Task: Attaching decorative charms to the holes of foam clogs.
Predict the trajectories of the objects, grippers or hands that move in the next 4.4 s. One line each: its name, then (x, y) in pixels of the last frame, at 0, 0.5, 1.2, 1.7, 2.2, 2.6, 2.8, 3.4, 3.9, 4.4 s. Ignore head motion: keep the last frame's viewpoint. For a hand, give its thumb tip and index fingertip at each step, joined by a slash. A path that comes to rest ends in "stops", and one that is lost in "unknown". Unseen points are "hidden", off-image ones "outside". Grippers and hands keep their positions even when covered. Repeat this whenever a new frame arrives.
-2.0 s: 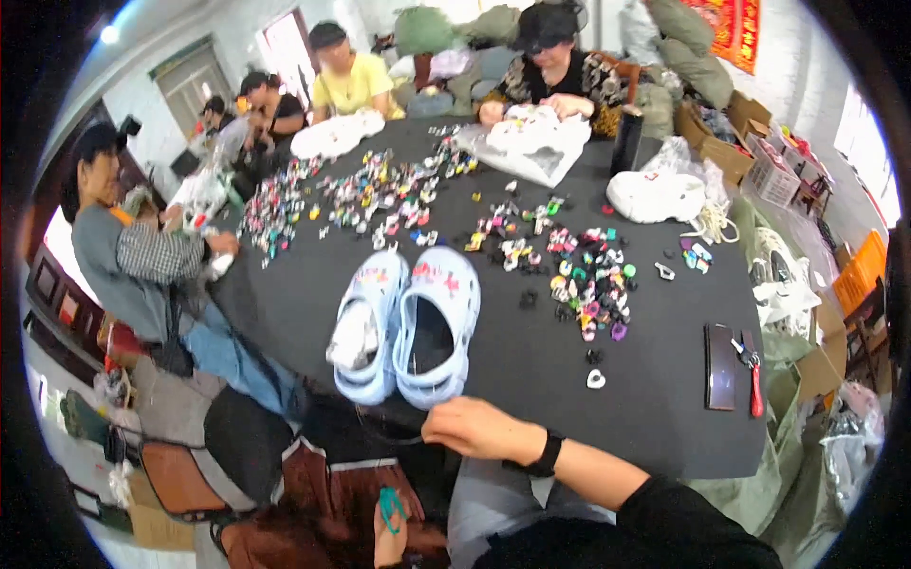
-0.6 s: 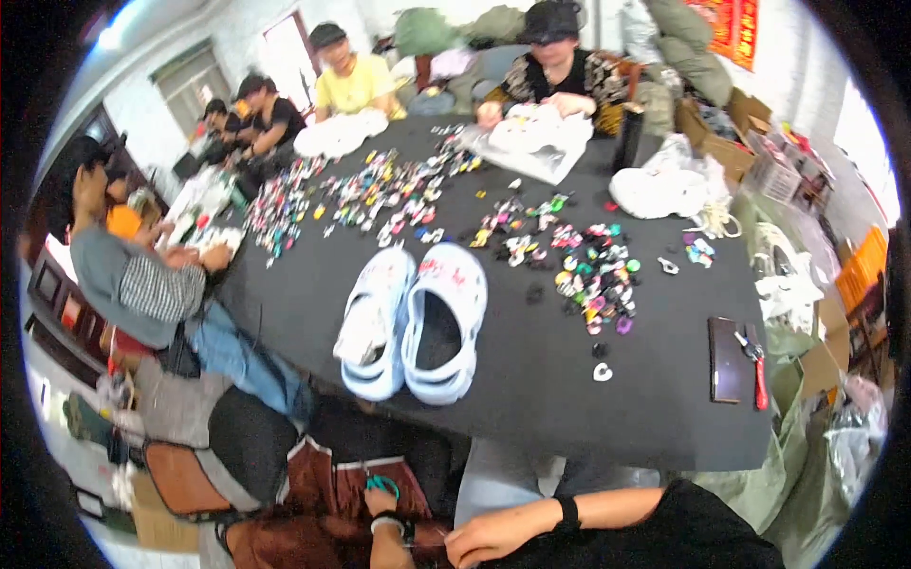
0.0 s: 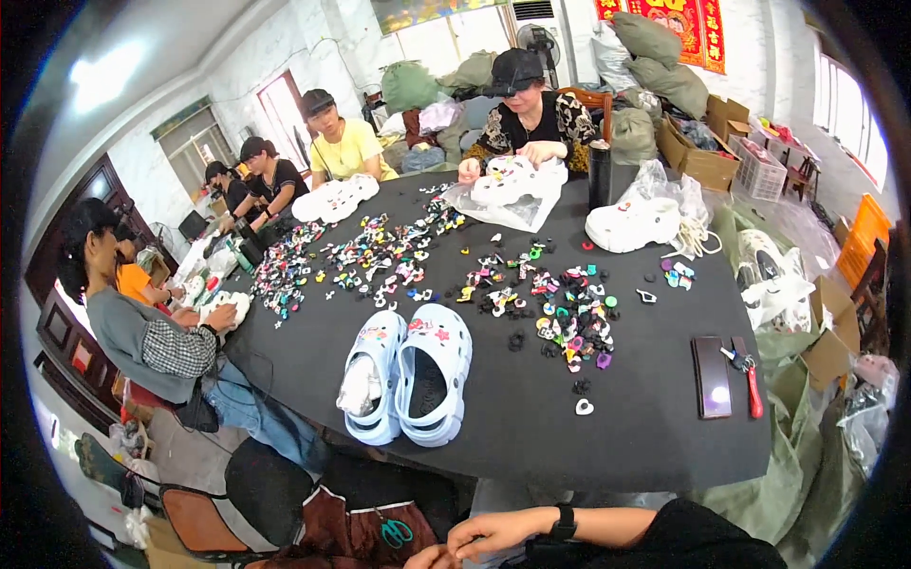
light blue clog with paper stuffing: (372, 377) (372, 377) (372, 377) (372, 377) (372, 377) (375, 357) (373, 345) (471, 412) (447, 382) (436, 363)
light blue clog with black insole: (433, 374) (433, 374) (433, 374) (433, 374) (433, 374) (433, 374) (426, 373) (425, 456) (391, 415) (384, 396)
left hand: (453, 558)/(457, 549) outside outside outside outside/(392, 554) (393, 382)/(367, 372) (401, 376)/(371, 382) (409, 410)/(422, 403) (389, 381)/(406, 374) (365, 346)/(374, 336)
right hand: (460, 558)/(461, 561) outside/(436, 557) (469, 525)/(453, 520) (481, 507)/(464, 500) (522, 405)/(515, 383) (512, 427)/(507, 396) (504, 437)/(496, 407) (516, 413)/(515, 382) (472, 419)/(480, 363) (464, 374)/(465, 344)

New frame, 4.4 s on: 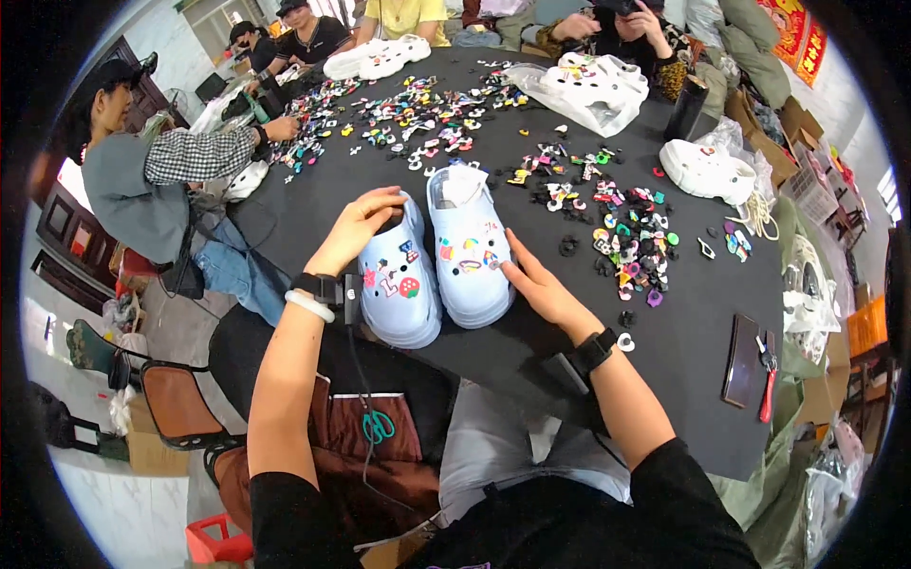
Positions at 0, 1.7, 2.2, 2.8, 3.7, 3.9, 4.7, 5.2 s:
light blue clog with paper stuffing: (470, 246) (508, 259) (510, 257) stops
light blue clog with black insole: (400, 273) (440, 280) stops
left hand: (390, 212)/(403, 202) (457, 330)/(414, 292) (442, 321)/(426, 303) (407, 316)/(394, 294) (421, 298)/(423, 283) (445, 312)/(441, 287) (457, 323)/(451, 316) (441, 316)/(434, 312)
right hand: (503, 267)/(508, 233) (518, 285)/(541, 231) (519, 286)/(540, 231) (522, 283)/(539, 231) (517, 283)/(536, 229) (515, 283)/(535, 228) (555, 236)/(531, 237) (555, 238)/(540, 230)

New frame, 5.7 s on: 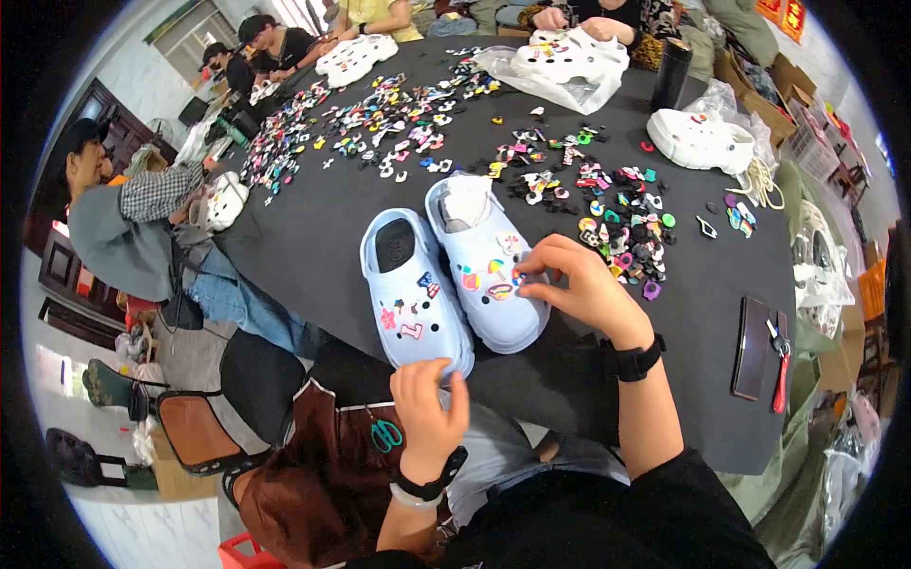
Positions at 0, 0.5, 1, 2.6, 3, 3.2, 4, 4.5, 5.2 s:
red strawberry charm: hidden hidden (484, 357) (455, 397) (447, 405) (443, 410) (538, 291) (518, 294) (523, 287)
small blue multicolor charm: (518, 277) (523, 288) (527, 300) (491, 388) (438, 421) (464, 427) (528, 370) (533, 367) (530, 362)
left hand: (451, 374)/(441, 363) (470, 372)/(462, 355) (521, 364)/(508, 327) (495, 398)/(469, 366) (446, 424)/(460, 406) (456, 425)/(482, 407) (528, 372)/(520, 362) (536, 368)/(526, 361) (534, 363)/(524, 359)
right hand: (524, 295)/(526, 273) (527, 304)/(534, 285) (534, 313)/(532, 291) (503, 388)/(491, 374) (476, 414)/(451, 380) (475, 417)/(461, 388) (553, 293)/(549, 283) (534, 293)/(539, 283) (525, 281)/(548, 257)

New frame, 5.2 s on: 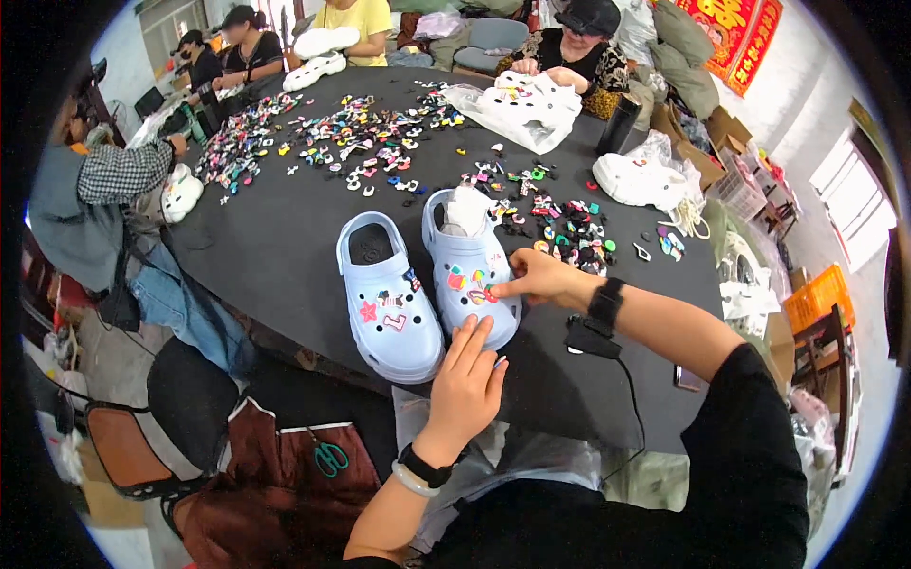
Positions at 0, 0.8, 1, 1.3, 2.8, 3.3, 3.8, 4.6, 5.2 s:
light blue clog with paper stuffing: (470, 266) (470, 270) (470, 270) (470, 270) (470, 270) (473, 271) (441, 259) (270, 214) hidden
light blue clog with black insole: (389, 297) (389, 297) (389, 297) (389, 297) (389, 302) (398, 297) (389, 317) (215, 212) hidden
red strawberry charm: (491, 294) (508, 286) (514, 283) (522, 279) (522, 279) (522, 279) (522, 279) hidden hidden
small blue multicolor charm: (501, 361) (409, 330) (416, 319) (414, 322) hidden (420, 319) (420, 319) hidden hidden
left hand: (503, 363)/(493, 360) (399, 327)/(392, 317) (411, 320)/(401, 312) (403, 323)/(394, 311) (391, 324)/(394, 275) (411, 290)/(428, 230) (398, 249)/(387, 258) (265, 227)/(231, 204) (247, 235)/(232, 227)
right hand: (488, 292)/(506, 274) (478, 342)/(478, 301) (481, 342)/(484, 303) (501, 329)/(504, 296) (494, 305)/(500, 280) (503, 300)/(502, 281) (503, 301)/(500, 285) (491, 314)/(487, 295) (645, 434)/(632, 398)

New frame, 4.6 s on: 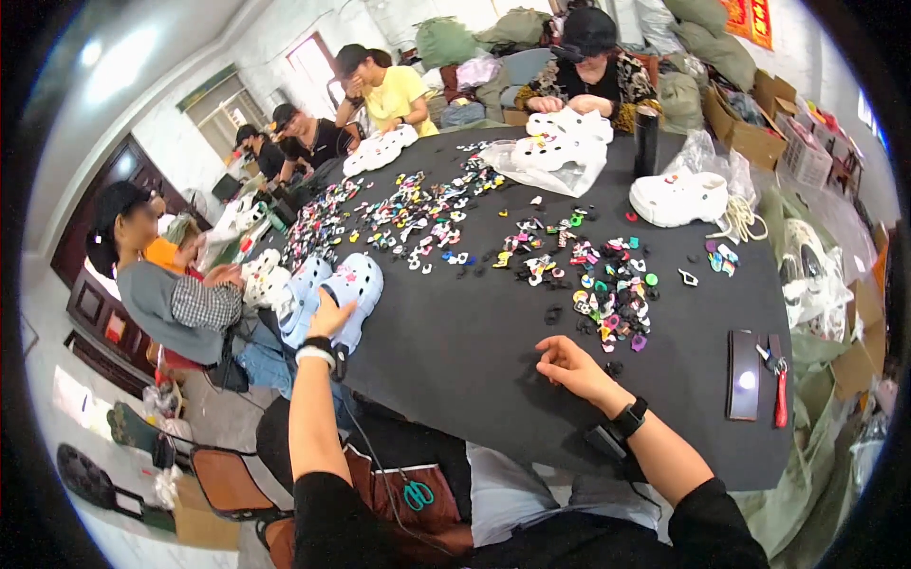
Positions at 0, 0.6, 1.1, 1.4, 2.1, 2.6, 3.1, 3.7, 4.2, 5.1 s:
light blue clog with paper stuffing: (350, 296) hidden hidden hidden hidden hidden hidden (323, 300) stops
light blue clog with black insole: (303, 299) hidden hidden hidden hidden hidden hidden (297, 279) stops
clear plastic bag: hidden hidden hidden hidden hidden (743, 513) (792, 496) (712, 431) (462, 359) (469, 379)
pair of white clogs with charms: hidden hidden hidden hidden hidden (741, 513) (790, 492) (693, 469) (458, 352) (452, 356)
left hand: (349, 307)/(317, 290) (333, 315)/(319, 310) (492, 382)/(481, 345) (494, 393)/(488, 366) (492, 392)/(485, 367) (488, 390)/(482, 367) (497, 394)/(487, 370) (504, 414)/(503, 389) (418, 395)/(409, 365) (400, 462)/(396, 441)
right hand: (537, 367)/(536, 349) (646, 482)/(636, 447) (788, 461)/(803, 454) (774, 483)/(782, 462) (712, 502)/(710, 506) (748, 519)/(753, 528) (797, 515)/(801, 511) (830, 426)/(819, 399) (531, 314)/(507, 311) (568, 423)/(567, 412)

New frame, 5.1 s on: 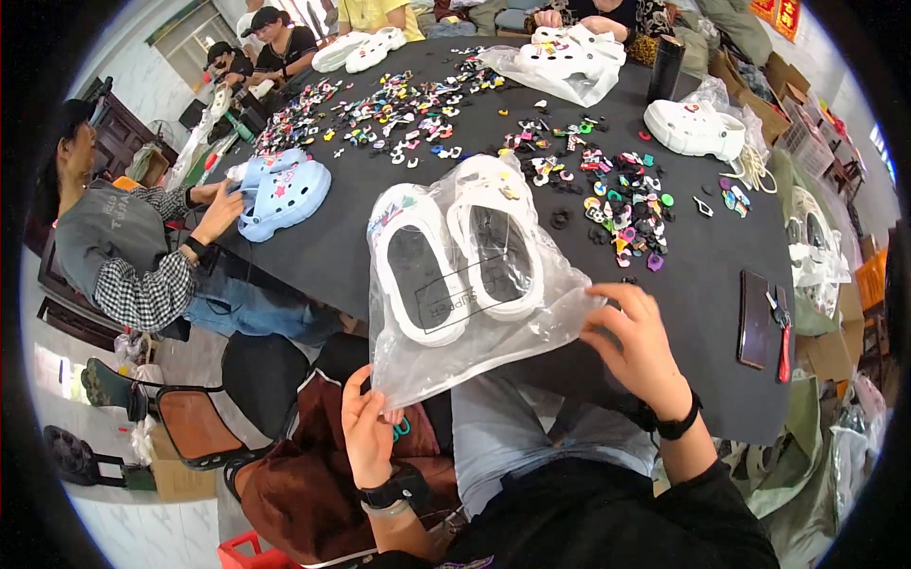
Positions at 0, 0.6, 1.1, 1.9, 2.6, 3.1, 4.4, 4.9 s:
clear plastic bag: (467, 284) (470, 281) (457, 276) (448, 283) (442, 278) (464, 263) (511, 278) (540, 290)
pair of white clogs with charms: (455, 252) (455, 252) (455, 252) (455, 252) (455, 252) (455, 252) (484, 337) (491, 363)
left hand: (379, 390)/(374, 363) (365, 392)/(383, 408) (332, 373)/(343, 407) (427, 392)/(425, 380) (396, 358)/(394, 342) (436, 334)/(411, 311) (444, 398)/(430, 354) (459, 421)/(469, 386)
right hand: (585, 344)/(586, 331) (378, 412)/(390, 422) (540, 343)/(563, 376) (579, 383)/(588, 364) (497, 368)/(476, 336) (511, 257)/(502, 235) (591, 190)/(576, 195) (603, 167)/(593, 188)

